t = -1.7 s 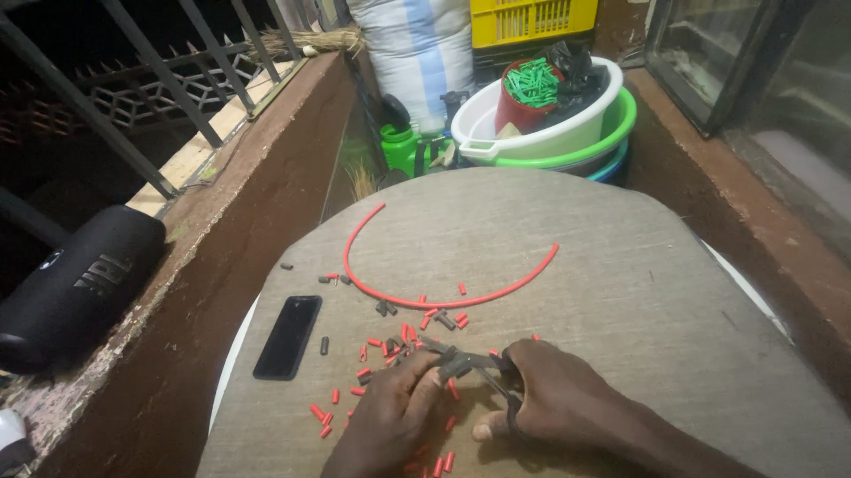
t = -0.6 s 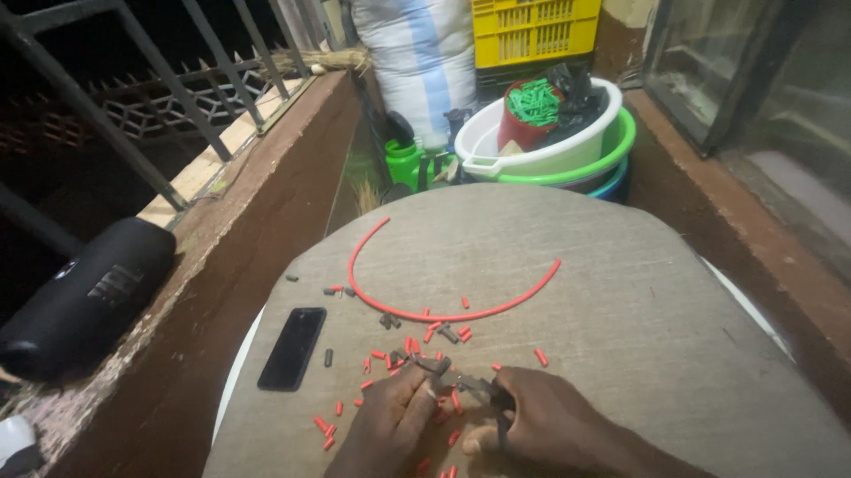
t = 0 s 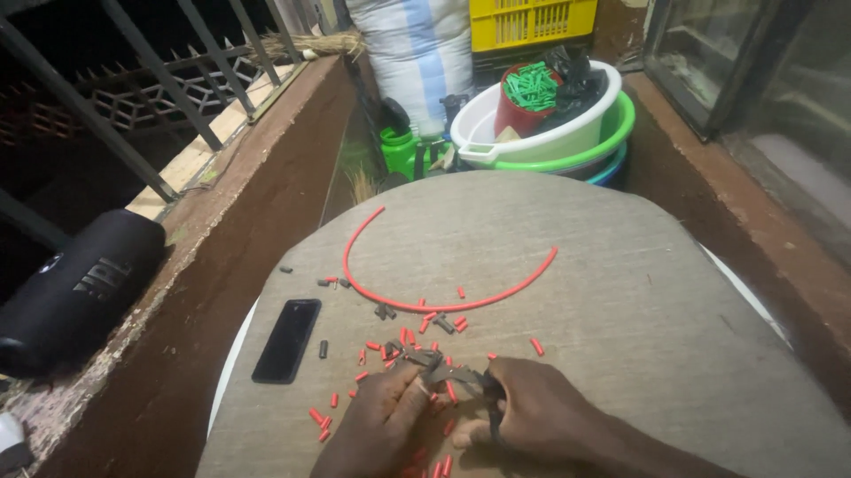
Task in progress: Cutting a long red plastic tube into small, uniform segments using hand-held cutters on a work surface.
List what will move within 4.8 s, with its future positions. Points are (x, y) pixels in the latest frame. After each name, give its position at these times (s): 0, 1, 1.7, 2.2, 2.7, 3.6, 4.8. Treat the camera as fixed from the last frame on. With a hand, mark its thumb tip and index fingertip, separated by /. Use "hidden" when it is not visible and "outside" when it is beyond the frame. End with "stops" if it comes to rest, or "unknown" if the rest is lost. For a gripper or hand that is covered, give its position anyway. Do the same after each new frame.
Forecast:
black-handled scissors: (465, 377) (469, 386) (465, 395) (484, 358) (487, 355) (476, 374) (478, 380)
short dark grey tube: (429, 365) (432, 382) (424, 390) (430, 373) (425, 363) (441, 366) (442, 372)
left hand: (429, 380)/(427, 406) (441, 387)/(425, 428) (434, 398)/(437, 438) (416, 385)/(445, 366) (418, 373)/(425, 388) (431, 379)/(429, 396) (440, 386)/(429, 410)
right hand: (458, 437)/(496, 410) (458, 449)/(507, 417) (468, 431)/(502, 427) (473, 409)/(508, 394) (476, 410)/(507, 388) (465, 445)/(502, 400) (462, 455)/(508, 408)

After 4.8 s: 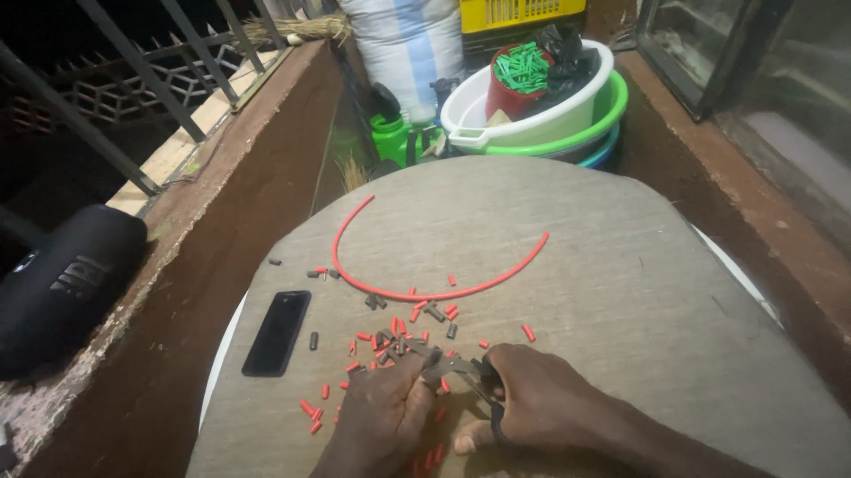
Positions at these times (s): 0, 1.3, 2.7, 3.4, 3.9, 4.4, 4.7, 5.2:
black-handled scissors: (465, 368) (461, 374) (457, 377) (493, 311) (567, 244) (578, 235) (603, 233) (538, 268)
long red plastic tube: (408, 297) (408, 297) (408, 297) (408, 297) (408, 297) (408, 297) (415, 314) (288, 347)
short dark grey tube: (429, 361) (419, 366) (412, 376) hidden hidden hidden hidden hidden
left hand: (427, 375)/(417, 399) (418, 379)/(412, 406) (422, 375)/(392, 408) (412, 393)/(437, 367) (424, 357)/(428, 329) (502, 301)/(508, 299) (494, 326)/(489, 295) (402, 401)/(385, 376)
right hand: (449, 443)/(497, 395) (443, 441)/(489, 406) (449, 427)/(483, 410) (477, 351)/(504, 350) (531, 272)/(562, 278) (548, 267)/(569, 266) (563, 254)/(576, 256) (506, 301)/(527, 308)

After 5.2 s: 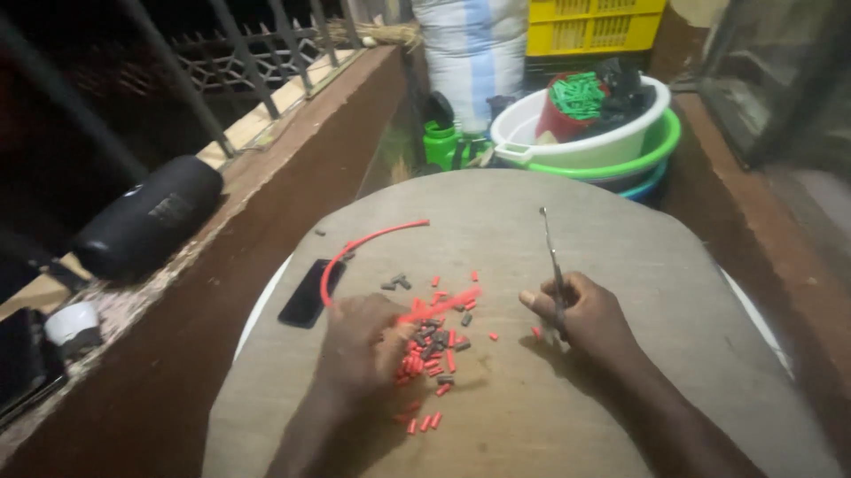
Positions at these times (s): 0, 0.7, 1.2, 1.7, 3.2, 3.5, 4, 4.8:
black-handled scissors: (556, 270) (617, 302) (663, 242) (657, 242) (627, 241) (625, 247) stops
long red plastic tube: (328, 303) (418, 344) (468, 308) (469, 301) (462, 300) (462, 303) stops
left hand: (416, 361)/(406, 333) (401, 333)/(412, 309) (322, 254)/(327, 245) (367, 248)/(374, 247) (384, 257)/(393, 261) (405, 280)/(404, 278) (410, 291)/(410, 263) (410, 290)/(416, 284)
right hand: (522, 293)/(540, 304) (531, 333)/(539, 334) (601, 255)/(608, 269) (596, 255)/(606, 264) (565, 271)/(575, 278) (570, 267)/(575, 279) (563, 270)/(569, 284) (564, 272)/(574, 285)

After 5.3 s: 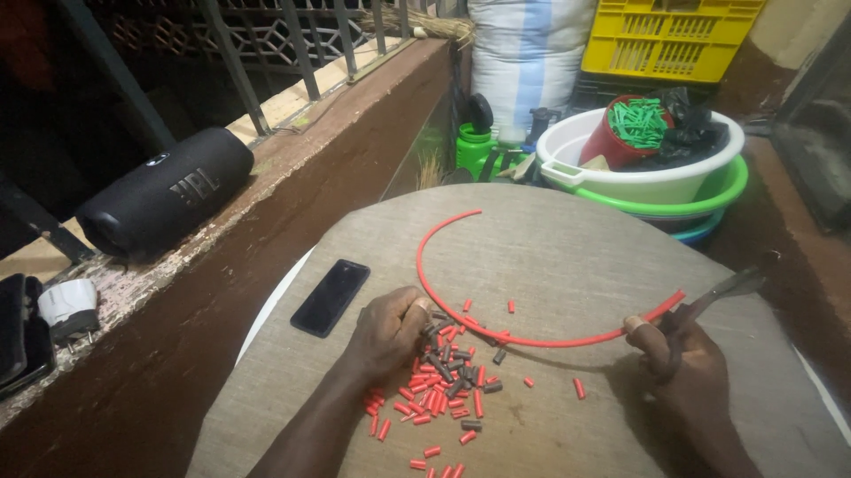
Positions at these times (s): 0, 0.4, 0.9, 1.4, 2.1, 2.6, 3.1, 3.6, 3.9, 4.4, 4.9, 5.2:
black-handled scissors: (698, 307) (696, 308) (707, 304) (714, 308) (748, 309) (760, 312) (766, 310) (749, 324) (726, 362) (597, 357) (541, 377) (527, 388)
long red plastic tube: (488, 333) (487, 334) (493, 334) (495, 336) (506, 335) (514, 335) (516, 338) (510, 347) (487, 356) (398, 321) (349, 328) (346, 328)
pile of red and grey tube segments: (440, 380) (440, 380) (440, 380) (440, 380) (444, 384) (456, 386) (480, 390) (482, 402) (479, 393) stops
left hand: (423, 304)/(415, 327) (436, 330)/(429, 350) (444, 244)/(444, 263) (279, 394)/(289, 393) (385, 351)/(392, 328) (416, 344)/(430, 344) (428, 385)/(438, 365) (415, 358)/(434, 356) (558, 406)/(568, 357) (483, 362)/(497, 359) (447, 370)/(469, 362) (456, 387)/(484, 372)
right hand: (624, 322)/(625, 333) (613, 340)/(626, 338) (626, 360)/(640, 331) (645, 323)/(645, 339) (668, 318)/(680, 326) (684, 316)/(676, 324) (684, 323)/(688, 335) (662, 328)/(671, 351) (632, 360)/(641, 377) (549, 384)/(575, 397) (524, 429)/(539, 431) (512, 445)/(530, 430)

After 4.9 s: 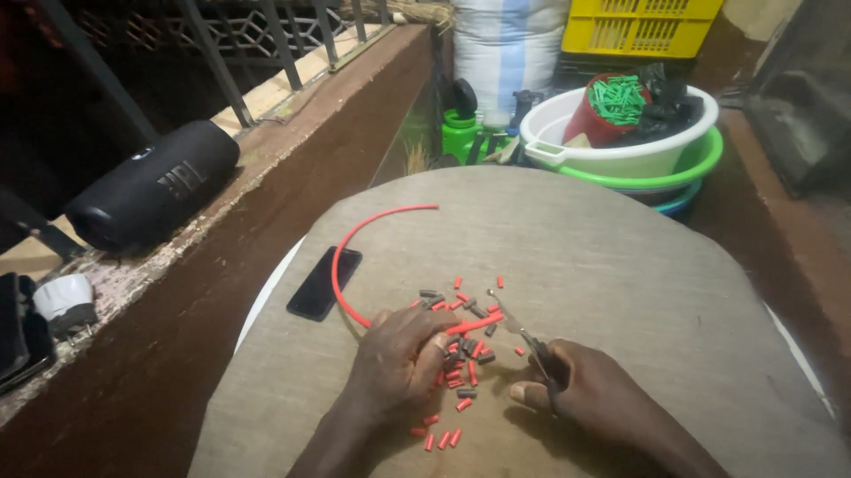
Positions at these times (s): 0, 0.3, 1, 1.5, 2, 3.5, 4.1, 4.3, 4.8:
black-handled scissors: (528, 340) (515, 352) (497, 363) (490, 365) (484, 369) (481, 369) (476, 370) stops
long red plastic tube: (343, 304) (340, 303) (345, 294) (344, 292) (337, 294) (344, 291) stops
left hand: (438, 338)/(460, 330) (448, 353)/(473, 337) (461, 351)/(459, 363) (457, 352)/(441, 377) (445, 355)/(431, 377) (449, 366)/(426, 386) (440, 365)/(421, 387) (445, 367)/(421, 395) (441, 372)/(414, 392)
right hand: (514, 388)/(527, 389) (503, 403)/(520, 390) (471, 428)/(489, 413) (463, 426)/(512, 399) (457, 424)/(499, 404) (454, 435)/(478, 386) (453, 417)/(495, 403) (463, 419)/(497, 408) (470, 414)/(497, 408)

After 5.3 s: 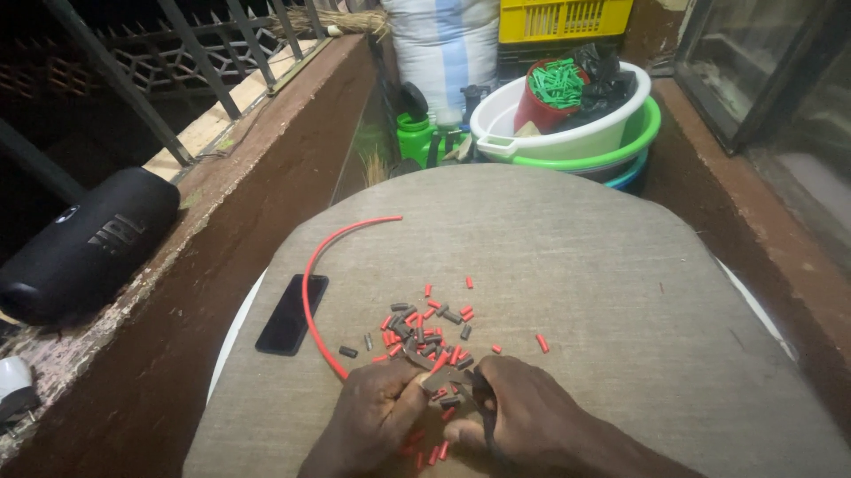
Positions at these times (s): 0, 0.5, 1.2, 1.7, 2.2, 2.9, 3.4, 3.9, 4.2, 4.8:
black-handled scissors: (459, 376) (462, 378) (461, 384) (465, 379) (463, 385) (461, 386) (481, 354) (478, 368) (482, 368) (471, 368)
long red plastic tube: (307, 313) (311, 311) (311, 309) (312, 310) (311, 306) (308, 307) (304, 299) (329, 295) (338, 292) (331, 296)
left hand: (419, 381)/(398, 406) (427, 383)/(407, 411) (425, 387)/(398, 412) (433, 388)/(408, 413) (427, 389)/(403, 417) (420, 396)/(400, 419) (417, 370)/(441, 355) (443, 368)/(446, 386) (446, 365)/(449, 386) (430, 365)/(419, 392)
right hand: (449, 428)/(484, 412) (448, 447)/(487, 407) (472, 421)/(488, 409) (456, 447)/(484, 396) (469, 422)/(498, 407) (473, 427)/(501, 414) (479, 419)/(518, 394) (467, 439)/(505, 397) (463, 448)/(498, 394) (450, 416)/(501, 404)

